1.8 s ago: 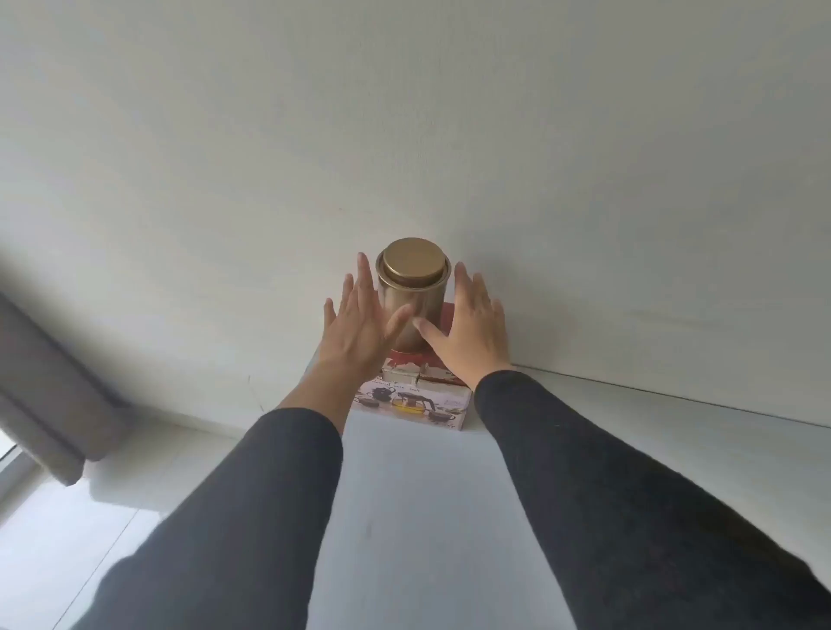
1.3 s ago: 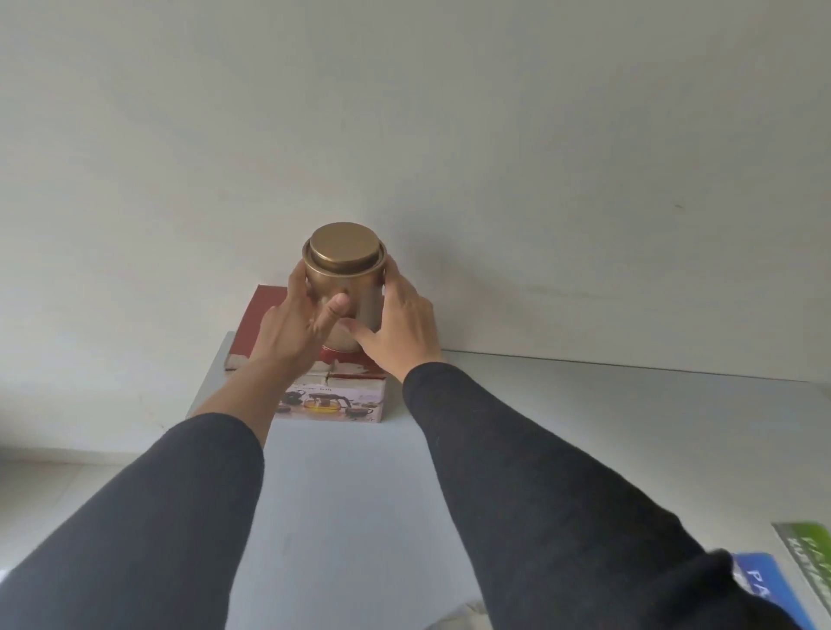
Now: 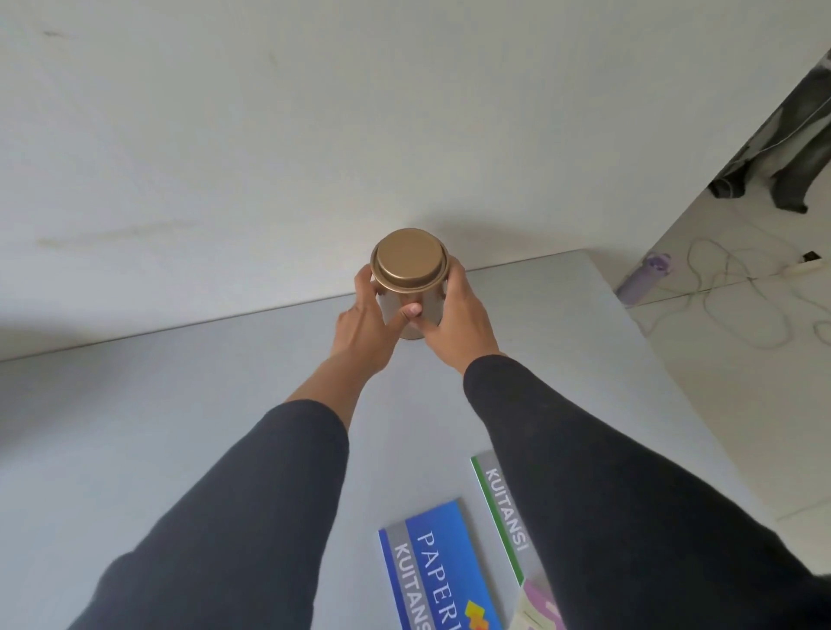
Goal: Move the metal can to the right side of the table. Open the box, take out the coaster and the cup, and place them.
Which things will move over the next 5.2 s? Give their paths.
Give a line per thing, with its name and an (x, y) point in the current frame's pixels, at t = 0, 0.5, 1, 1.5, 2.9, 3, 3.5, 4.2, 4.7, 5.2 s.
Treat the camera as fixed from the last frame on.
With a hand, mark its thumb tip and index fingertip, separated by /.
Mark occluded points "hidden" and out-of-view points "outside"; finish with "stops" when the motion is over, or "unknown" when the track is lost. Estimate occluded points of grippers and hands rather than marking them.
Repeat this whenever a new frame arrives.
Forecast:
left hand: (418, 301)/(376, 265) (413, 288)/(376, 264) (328, 295)/(287, 261) outside outside outside outside outside outside outside
right hand: (408, 310)/(438, 258) (405, 299)/(437, 254) (406, 312)/(466, 266) outside outside outside outside outside outside outside

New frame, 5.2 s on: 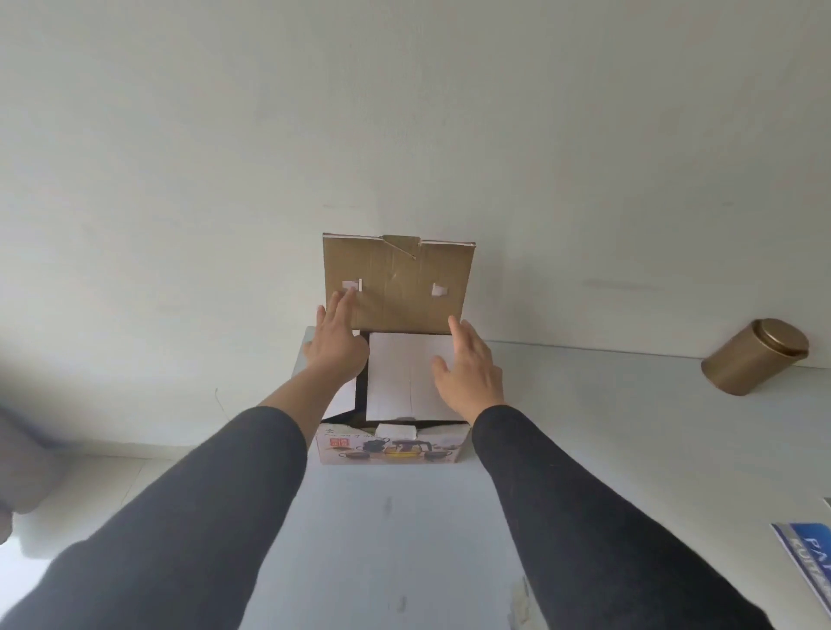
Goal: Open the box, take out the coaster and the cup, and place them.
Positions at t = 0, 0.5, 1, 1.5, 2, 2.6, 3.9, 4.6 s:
round wooden coaster: hidden hidden (431, 382) (431, 382) (425, 377) (424, 375) (559, 354) (663, 390)
round wooden coaster: hidden hidden (381, 418) (381, 418) (381, 418) (386, 424) (444, 363) (585, 393)
left hand: (347, 340)/(352, 286) (322, 341)/(339, 299) (350, 399)/(333, 369) (368, 411)/(379, 366) (397, 426)/(399, 402) (385, 407)/(379, 402) (452, 339)/(425, 340) (571, 376)/(558, 385)
right hand: (439, 353)/(453, 315) (359, 397)/(360, 389) (442, 331)/(456, 337) (443, 400)/(471, 381) (413, 405)/(425, 343) (410, 407)/(422, 345) (525, 376)/(575, 313) (643, 406)/(669, 365)

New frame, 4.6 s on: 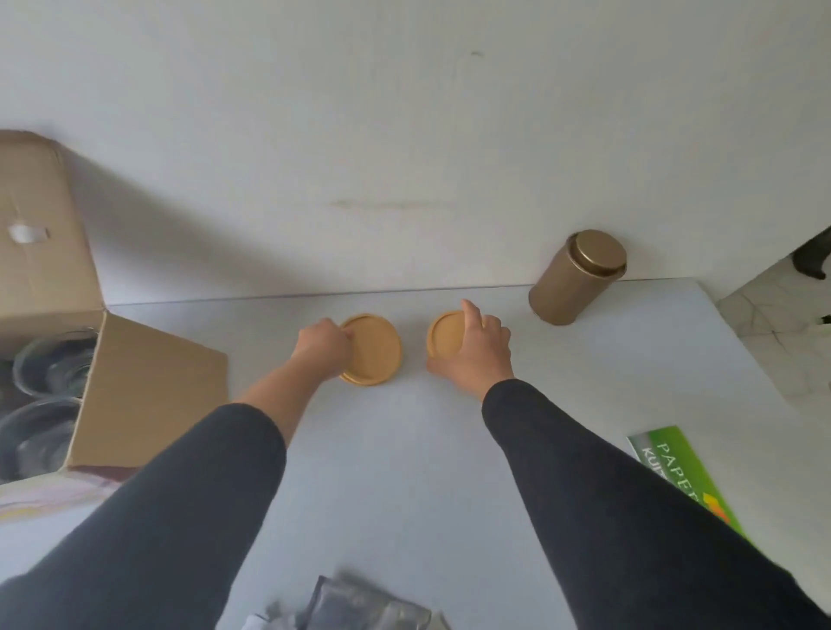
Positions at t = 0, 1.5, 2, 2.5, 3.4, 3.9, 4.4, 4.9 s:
round wooden coaster: (452, 336) (452, 318) (465, 324) stops
round wooden coaster: (369, 349) (373, 324) stops
glass cup with black handle: (36, 438) (36, 438) (36, 438) (36, 438) (7, 428) (421, 417) (480, 395) (481, 388)
left hand: (341, 332)/(334, 343) (396, 346)/(357, 281) (222, 308)/(183, 228) outside outside (307, 436)/(294, 379) (378, 475)/(344, 406) (369, 454)/(332, 393)
right hand: (427, 360)/(466, 300) (426, 332)/(456, 278) (306, 303)/(346, 248) outside/(59, 401) outside/(52, 381) (380, 429)/(448, 392) (448, 411)/(494, 376) (463, 376)/(514, 337)

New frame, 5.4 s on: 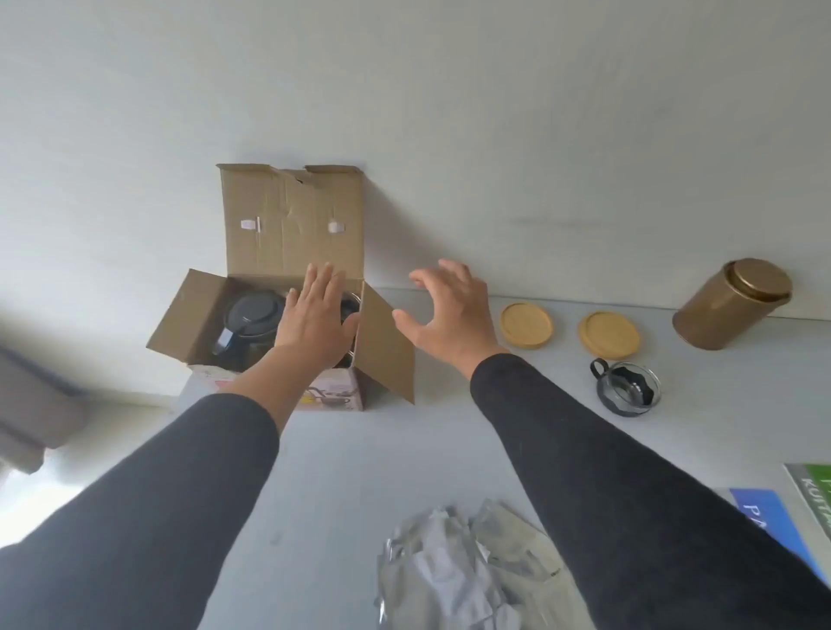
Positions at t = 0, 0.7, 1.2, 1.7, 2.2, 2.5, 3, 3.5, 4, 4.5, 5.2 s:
glass cup with black handle: (349, 308) (332, 313) (388, 291) (534, 373) stops
glass cup with black handle: (328, 363) (328, 363) (328, 363) (328, 363) (328, 363) (328, 363) (328, 363) (328, 363) (306, 336) (435, 335) (646, 459)
left hand: (356, 309)/(339, 268) (259, 316)/(248, 285) (309, 308)/(300, 271) (488, 428)/(467, 376) (487, 435)/(465, 375) (475, 388)/(472, 343) (293, 325)/(281, 277) (270, 345)/(261, 296) (266, 334)/(265, 297) (367, 300)/(368, 275) (523, 459)/(494, 417)
right hand: (395, 310)/(413, 280) (311, 324)/(353, 290) (359, 306)/(402, 264) (506, 383)/(548, 346) (506, 380)/(542, 344) (520, 341)/(549, 314) (324, 323)/(350, 313) (313, 368)/(339, 322) (281, 357)/(327, 312) (420, 363)/(422, 318) (625, 483)/(658, 436)

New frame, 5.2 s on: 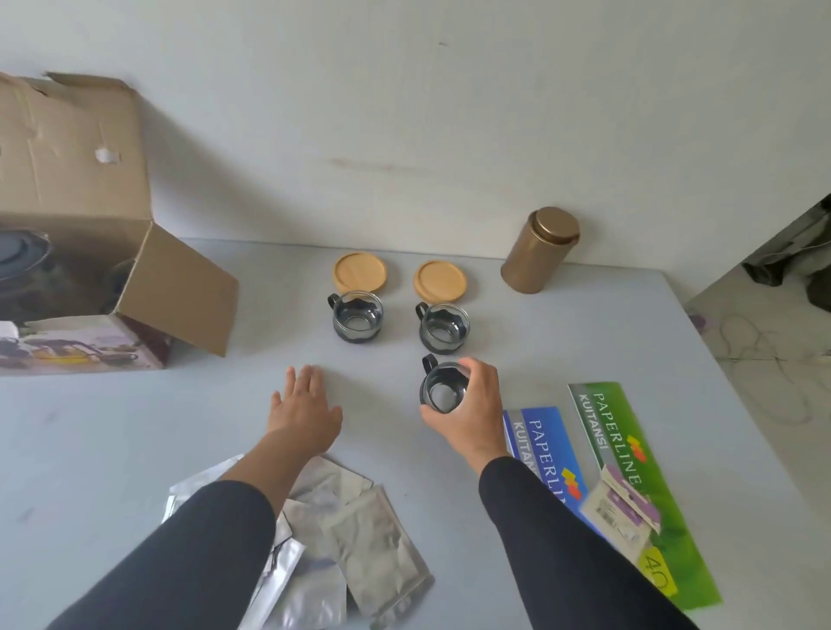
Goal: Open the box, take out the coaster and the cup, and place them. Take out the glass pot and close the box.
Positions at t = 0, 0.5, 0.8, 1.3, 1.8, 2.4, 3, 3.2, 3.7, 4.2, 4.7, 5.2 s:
glass cup with black handle: (119, 278) (119, 278) (119, 278) (119, 278) (121, 291) (85, 230) (321, 356) (347, 373) (354, 367) (370, 371) stops
glass pot with black lid: (23, 270) (23, 270) (23, 270) (23, 270) (23, 270) (23, 270) (23, 270) (23, 270) (23, 270) (23, 270) (23, 270) (4, 259)
left hand: (336, 399)/(313, 362) (336, 399)/(317, 362) (286, 331)/(283, 295) (5, 260)/outside (7, 281)/outside outside/(1, 228) (217, 339)/(241, 324) (258, 380)/(263, 348) (261, 398)/(260, 356) (190, 316)/(210, 276) outside outside
right hand: (423, 410)/(457, 364) (424, 402)/(463, 346) (395, 322)/(422, 280) (89, 279)/(95, 241) (127, 286)/(135, 242) (53, 261)/(96, 199) (280, 358)/(340, 336) (310, 377)/(365, 357) (314, 376)/(370, 356) (248, 287)/(308, 264) outside outside

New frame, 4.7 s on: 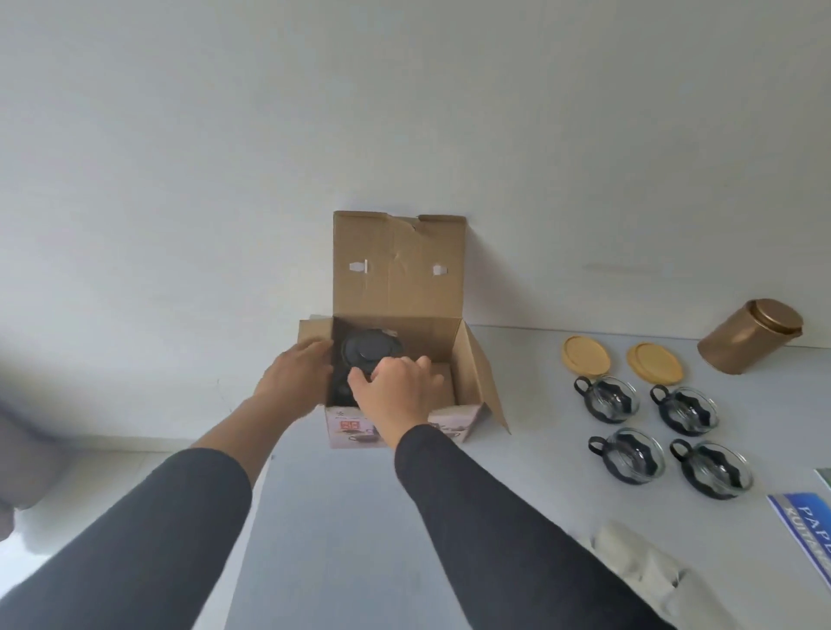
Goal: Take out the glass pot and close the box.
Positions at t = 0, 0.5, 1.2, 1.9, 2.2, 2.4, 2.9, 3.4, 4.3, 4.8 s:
red cardboard box: (399, 353) (395, 350) (397, 354) (403, 351) (410, 350) (408, 349) (405, 351) (357, 355) (366, 356) (364, 380)
glass pot with black lid: (370, 355) (375, 354) (472, 306) (556, 370) stops
left hand: (326, 364)/(332, 346) (328, 360)/(329, 340) (352, 348)/(346, 328) (476, 388)/(463, 395) (475, 384)/(468, 398) (483, 380)/(465, 396) (357, 393)/(338, 370) (281, 358)/(228, 333) (268, 260)/(304, 289) (290, 333)/(303, 347)
right hand: (358, 363)/(377, 383) (342, 370)/(358, 394) (503, 286)/(487, 311) (585, 366)/(579, 392) (584, 374)/(568, 395) (586, 378)/(569, 391) (485, 394)/(488, 434) (439, 396)/(464, 381) (435, 259)/(436, 267) (456, 325)/(435, 340)

